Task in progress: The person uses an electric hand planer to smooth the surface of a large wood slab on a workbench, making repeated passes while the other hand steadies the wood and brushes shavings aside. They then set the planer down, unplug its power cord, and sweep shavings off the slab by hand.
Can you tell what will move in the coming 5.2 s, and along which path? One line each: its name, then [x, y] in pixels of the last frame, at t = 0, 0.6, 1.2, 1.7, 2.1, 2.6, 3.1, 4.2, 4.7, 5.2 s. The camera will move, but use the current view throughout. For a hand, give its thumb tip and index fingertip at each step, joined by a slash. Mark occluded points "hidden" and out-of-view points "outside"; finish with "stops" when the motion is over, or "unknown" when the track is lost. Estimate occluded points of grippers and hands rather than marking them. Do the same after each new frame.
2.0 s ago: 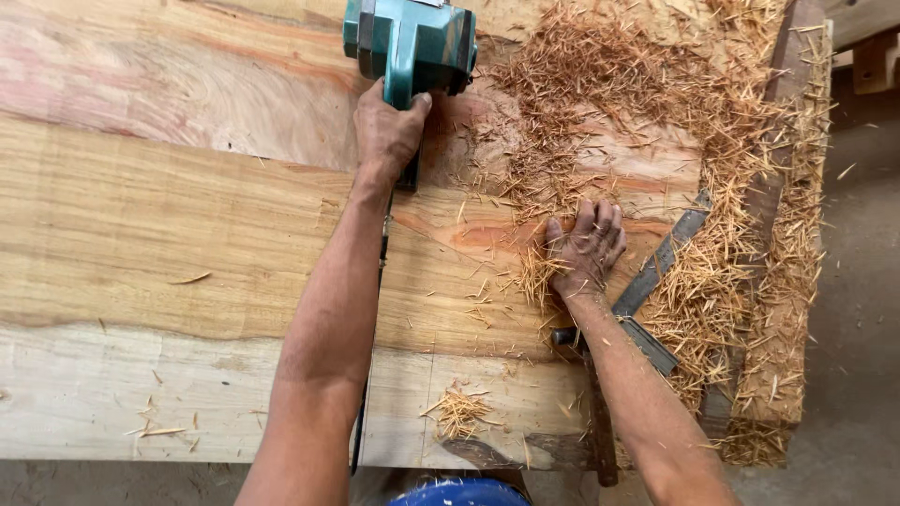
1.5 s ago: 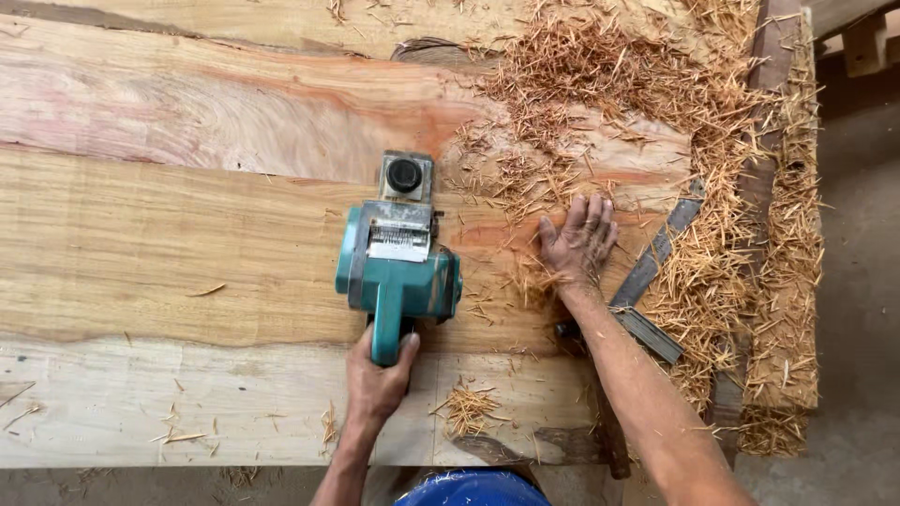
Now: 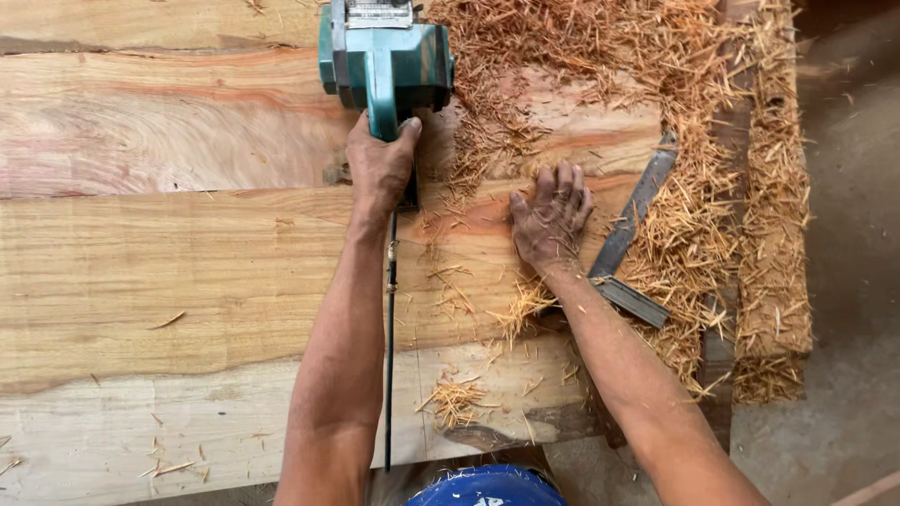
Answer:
teal electric hand planer: [384, 48] [417, 342] [409, 61] [424, 306] [429, 123] [413, 306] [430, 234] [400, 253] [408, 172] [458, 216]
left hand: [416, 120]/[404, 112] [444, 415]/[431, 409] [437, 143]/[420, 138] [450, 381]/[437, 383] [455, 197]/[438, 193] [437, 391]/[422, 378] [458, 311]/[445, 306] [433, 331]/[421, 328] [446, 253]/[432, 245] [485, 290]/[467, 281]
right hand: [513, 197]/[545, 166] [510, 194]/[545, 161] [507, 190]/[538, 160] [513, 191]/[542, 161] [515, 188]/[540, 159] [512, 183]/[538, 153] [510, 186]/[534, 159] [517, 186]/[541, 160] [522, 183]/[542, 157] [532, 188]/[539, 161]

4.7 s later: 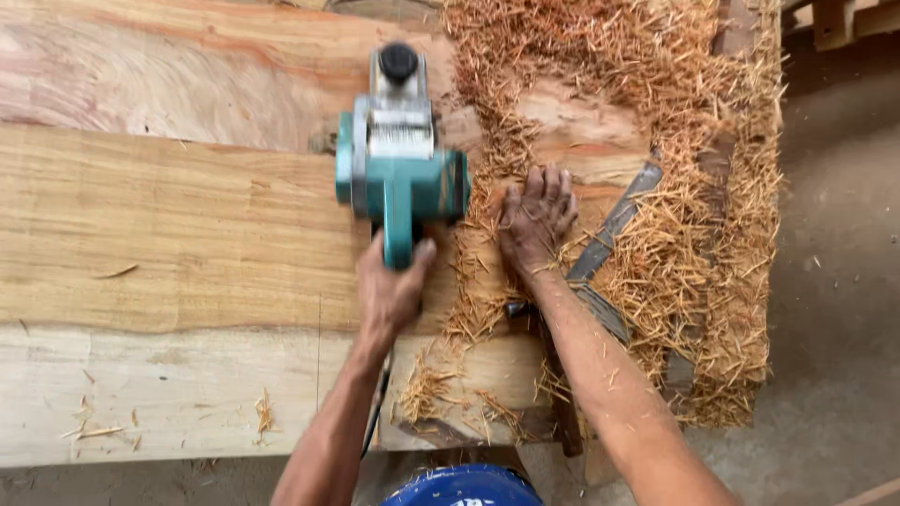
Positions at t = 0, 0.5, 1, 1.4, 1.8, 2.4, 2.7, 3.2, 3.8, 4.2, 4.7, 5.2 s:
teal electric hand planer: [401, 160] [445, 212] [435, 268] [459, 131] [394, 352] [389, 221] [391, 67] [323, 366] [305, 126] [302, 21] [313, 253] [329, 8]
left hand: [430, 247]/[416, 237] [464, 289]/[447, 279] [452, 348]/[436, 344] [476, 215]/[457, 207] [404, 439]/[389, 428] [416, 299]/[403, 287] [428, 146]/[411, 146] [338, 444]/[322, 429] [335, 205]/[325, 212] [339, 112]/[328, 104] [331, 335]/[320, 331] [358, 70]/[342, 71]
right hand: [512, 189]/[535, 166] [522, 195]/[531, 169] [523, 192]/[535, 165] [529, 191]/[537, 167] [527, 188]/[537, 161] [517, 192]/[526, 176] [534, 182]/[547, 159] [539, 155]/[551, 155] [485, 147]/[533, 132] [490, 138]/[533, 126] [490, 154]/[536, 135] [485, 151]/[535, 138]

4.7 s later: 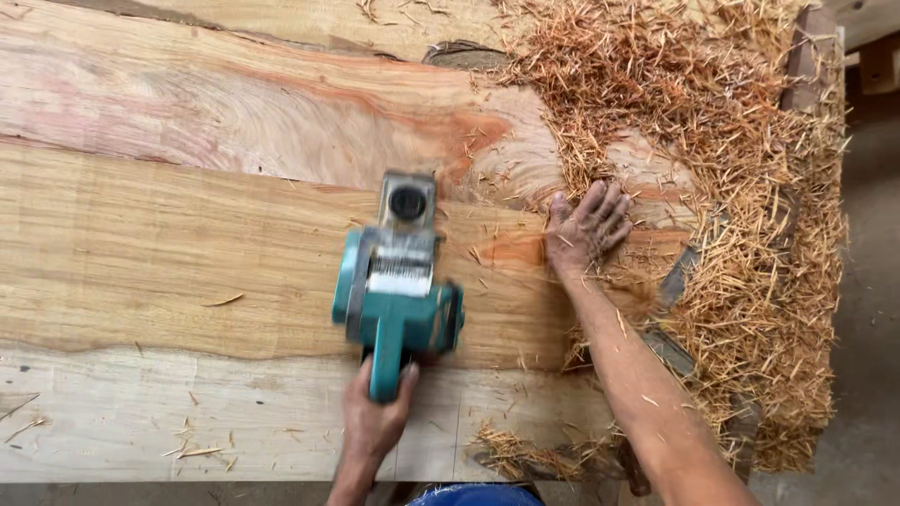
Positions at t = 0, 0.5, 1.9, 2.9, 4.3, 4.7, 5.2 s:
teal electric hand planer: [397, 288] [432, 64] [387, 83] [363, 262] [318, 314] [340, 117] outside
left hand: [413, 369]/[400, 363] [453, 121]/[435, 119] [402, 119]/[386, 115] [380, 344]/[364, 352] [335, 395]/[322, 384] [361, 198]/[349, 202] [379, 66]/[361, 65]
right hand: [558, 194]/[603, 176] [556, 192]/[603, 180] [569, 192]/[605, 185] [570, 186]/[613, 172] [519, 150]/[560, 136] [493, 162]/[541, 150] [502, 154]/[542, 144]

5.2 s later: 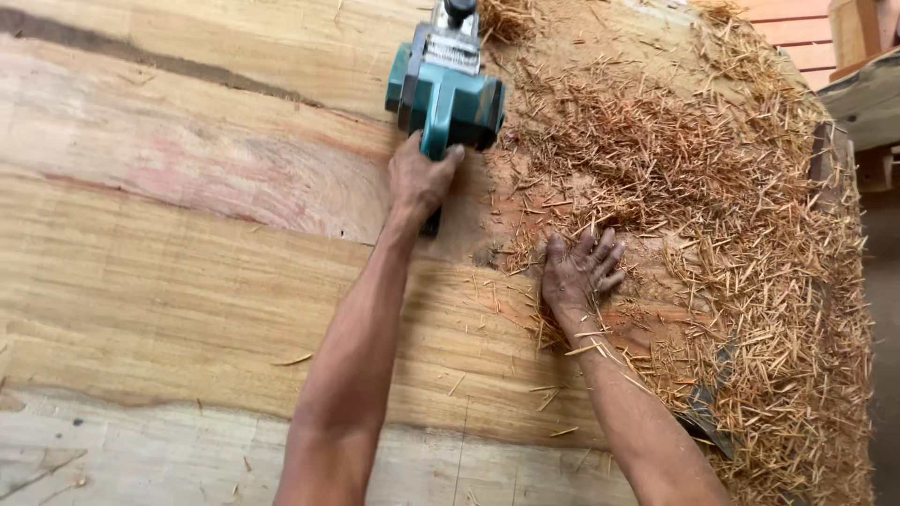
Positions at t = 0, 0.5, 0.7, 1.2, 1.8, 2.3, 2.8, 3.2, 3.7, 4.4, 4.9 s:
teal electric hand planer: [446, 82] [344, 382] [369, 284] [422, 88] [312, 348] [369, 146] [369, 270] [374, 366] [429, 126] [433, 161] [468, 41]
left hand: [459, 149]/[439, 146] [353, 469]/[340, 448] [379, 366]/[364, 363] [437, 129]/[420, 127] [319, 438]/[310, 442] [384, 220]/[375, 213] [384, 358]/[374, 353] [386, 455]/[371, 449] [439, 195]/[426, 186] [447, 234]/[436, 226] [478, 104]/[464, 101]
right hand: [555, 231]/[588, 223] [550, 235]/[592, 219] [546, 239]/[593, 223] [556, 236]/[602, 223] [558, 237]/[602, 222] [552, 241]/[605, 225] [556, 237]/[595, 227] [555, 239]/[600, 225] [551, 252]/[594, 235] [540, 243]/[588, 231] [540, 255]/[581, 244]

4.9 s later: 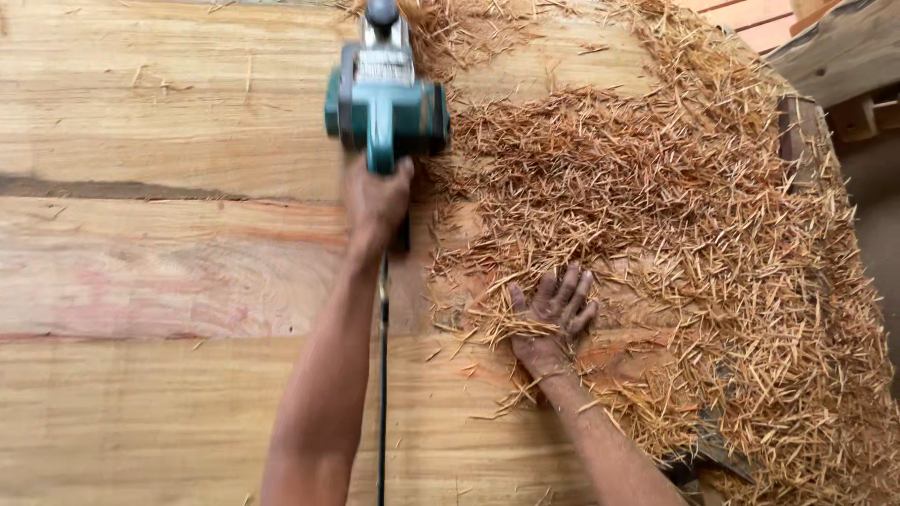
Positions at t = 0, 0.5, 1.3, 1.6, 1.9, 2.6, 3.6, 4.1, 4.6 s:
teal electric hand planer: [384, 96] [406, 164] [433, 178] [450, 113] [465, 54] [465, 38] [413, 79] [378, 94] [351, 205]
left hand: [409, 156]/[396, 155] [431, 239]/[421, 224] [454, 245]/[446, 235] [469, 181]/[459, 167] [483, 120]/[473, 109] [484, 89]/[464, 80] [438, 141]/[422, 135] [408, 149]/[390, 140] [379, 272]/[366, 266]

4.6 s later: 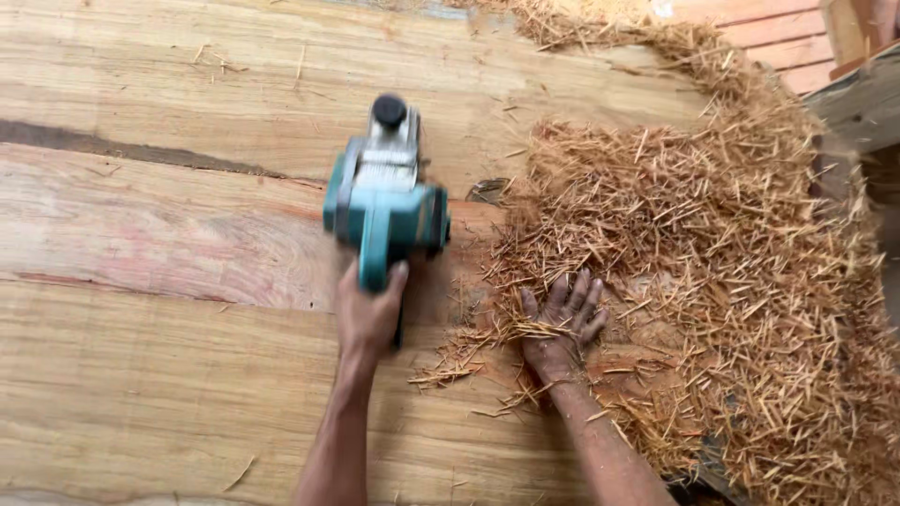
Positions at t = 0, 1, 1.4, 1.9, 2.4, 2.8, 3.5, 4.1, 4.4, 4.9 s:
teal electric hand planer: [384, 197] [430, 196] [451, 45] [483, 106] [398, 187] [340, 189] [376, 202] [377, 499] outside [331, 504]
left hand: [403, 264]/[391, 257] [445, 273]/[432, 266] [471, 109]/[464, 95] [508, 166]/[490, 154] [401, 257]/[387, 249] [357, 262]/[343, 252] [395, 278]/[382, 263] outside outside outside
right hand: [524, 296]/[563, 274] [520, 304]/[560, 276] [522, 304]/[574, 277] [517, 307]/[572, 275] [524, 296]/[575, 269] [527, 304]/[572, 274] [524, 283]/[564, 265] [543, 338]/[575, 305] outside outside

